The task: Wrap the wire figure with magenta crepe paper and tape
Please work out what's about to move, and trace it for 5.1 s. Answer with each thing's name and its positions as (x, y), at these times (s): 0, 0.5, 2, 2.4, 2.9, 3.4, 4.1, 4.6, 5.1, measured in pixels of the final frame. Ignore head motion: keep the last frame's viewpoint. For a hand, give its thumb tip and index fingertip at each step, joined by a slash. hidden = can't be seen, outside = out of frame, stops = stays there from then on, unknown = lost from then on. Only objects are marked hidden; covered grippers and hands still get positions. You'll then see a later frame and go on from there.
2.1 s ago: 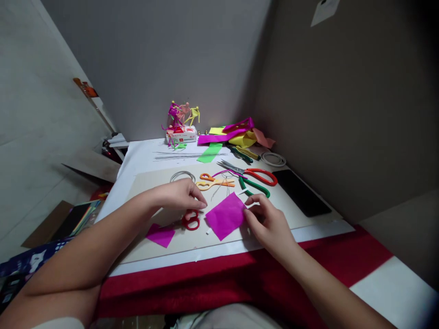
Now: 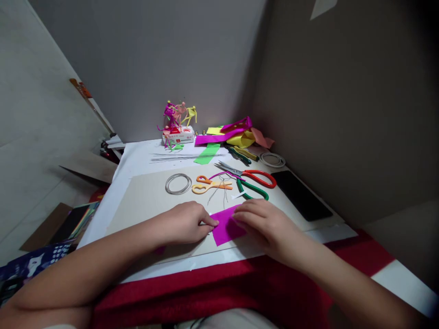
orange and yellow scissors: (209, 186) (209, 186) (200, 184) (228, 223) (237, 226) (237, 227) (240, 223) stops
thin white tape ring: (178, 185) (178, 185) (178, 185) (178, 185) (178, 185) (179, 183) (179, 178) (178, 172) (173, 167)
left hand: (214, 228)/(220, 229) (213, 225)/(220, 227) (210, 236)/(214, 239) (205, 233)/(211, 239) (185, 191)/(189, 183) (172, 192)/(172, 195) (171, 185)/(170, 190) (172, 179)/(170, 184) (172, 176)/(167, 181)
right hand: (246, 222)/(234, 220) (236, 228)/(230, 228) (195, 182)/(197, 177) (224, 221)/(223, 218) (242, 234)/(226, 226) (239, 229)/(229, 226) (296, 202)/(304, 189) (290, 195)/(294, 181) (314, 203)/(307, 190)

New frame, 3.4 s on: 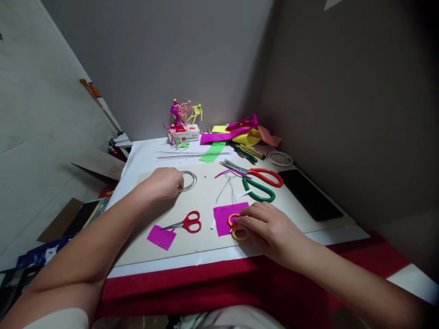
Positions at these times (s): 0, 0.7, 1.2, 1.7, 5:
thin white tape ring: (185, 180) (185, 176) (183, 169) (179, 164) hidden
left hand: (178, 189)/(178, 193) (177, 182)/(176, 187) (178, 177)/(176, 181) (178, 173)/(173, 178) unknown
right hand: (244, 226)/(234, 223) (303, 201)/(312, 188) (297, 194)/(301, 180) (322, 203)/(315, 189) (325, 188)/(318, 176)

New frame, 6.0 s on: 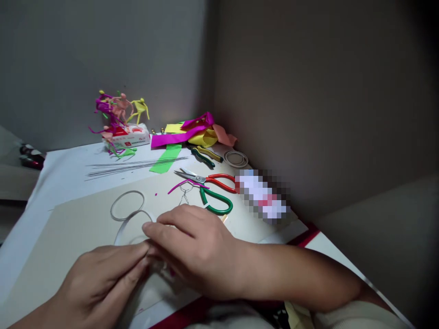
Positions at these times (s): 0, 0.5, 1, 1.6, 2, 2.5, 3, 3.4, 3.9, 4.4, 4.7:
thin white tape ring: (134, 234) (134, 232) (138, 228) (141, 234) (138, 236) (136, 237) (136, 239) (134, 237) (131, 233) (139, 239) (140, 249)
left hand: (141, 262)/(161, 252) (147, 250)/(161, 244) (151, 252)/(156, 260) (149, 250)/(152, 269) (150, 250)/(147, 274) (147, 250)/(154, 262) (146, 256)/(152, 263) (144, 257)/(156, 259) (141, 259)/(150, 265) (147, 260)/(155, 267) (143, 265)/(134, 298)
right hand: (157, 248)/(144, 231) (160, 247)/(152, 242) (160, 245)/(150, 233) (169, 227)/(159, 209) (170, 234)/(160, 235) (168, 239)/(159, 244) (166, 249)/(156, 253) (166, 246)/(158, 252) (173, 252)/(156, 253) (168, 241)/(163, 247) (168, 264)/(151, 264)

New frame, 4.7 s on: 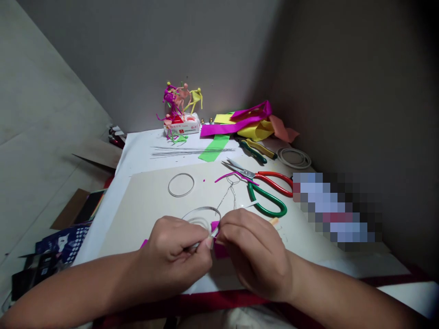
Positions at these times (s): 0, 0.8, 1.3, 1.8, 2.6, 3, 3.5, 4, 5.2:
thin white tape ring: (202, 224) (190, 192) stops
left hand: (206, 239)/(200, 264) (196, 197)/(195, 203) (202, 244)/(206, 242) (201, 242)/(213, 232) (211, 224)/(211, 224) (215, 222)/(214, 227) (211, 223)/(212, 231) stops
right hand: (229, 246)/(218, 241) (226, 226)/(226, 231) (219, 220)/(219, 226) (218, 220)/(217, 224) (222, 220)/(218, 222) (224, 222)/(217, 223) (225, 228)/(219, 225) (227, 239)/(219, 226) (219, 217)/(220, 216)

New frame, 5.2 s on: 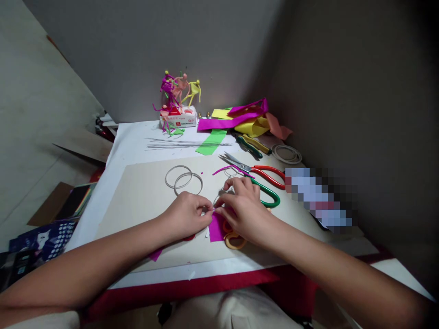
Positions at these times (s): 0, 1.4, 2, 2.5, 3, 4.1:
thin white tape ring: (188, 185) (201, 169) (211, 189) (211, 194) (217, 184) (198, 193)
left hand: (210, 214)/(210, 220) (207, 212)/(208, 214) (195, 192)/(197, 179) (201, 211)/(193, 219) (204, 206)/(211, 196) (209, 197)/(192, 205)
right hand: (218, 207)/(218, 206) (210, 176)/(206, 176) (225, 195)/(222, 189) (228, 186)/(215, 180) (226, 195)/(231, 165) (221, 216)/(212, 216)

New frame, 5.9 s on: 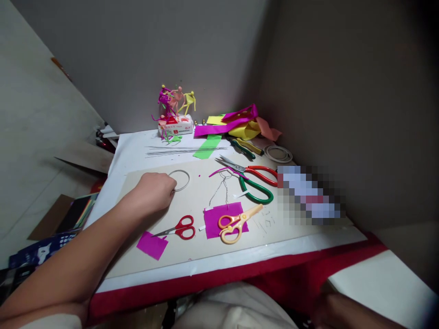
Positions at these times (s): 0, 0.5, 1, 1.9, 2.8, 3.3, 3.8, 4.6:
thin white tape ring: (178, 180) (189, 189) (190, 196) (201, 196) (201, 207) (206, 214) (198, 197) (199, 205)
left hand: (171, 190)/(168, 195) (187, 211)/(187, 210) (193, 218)/(193, 226) (203, 220)/(199, 234) (205, 215)/(195, 235) (208, 231)/(208, 239) (205, 212)/(201, 228) (204, 207)/(193, 236)

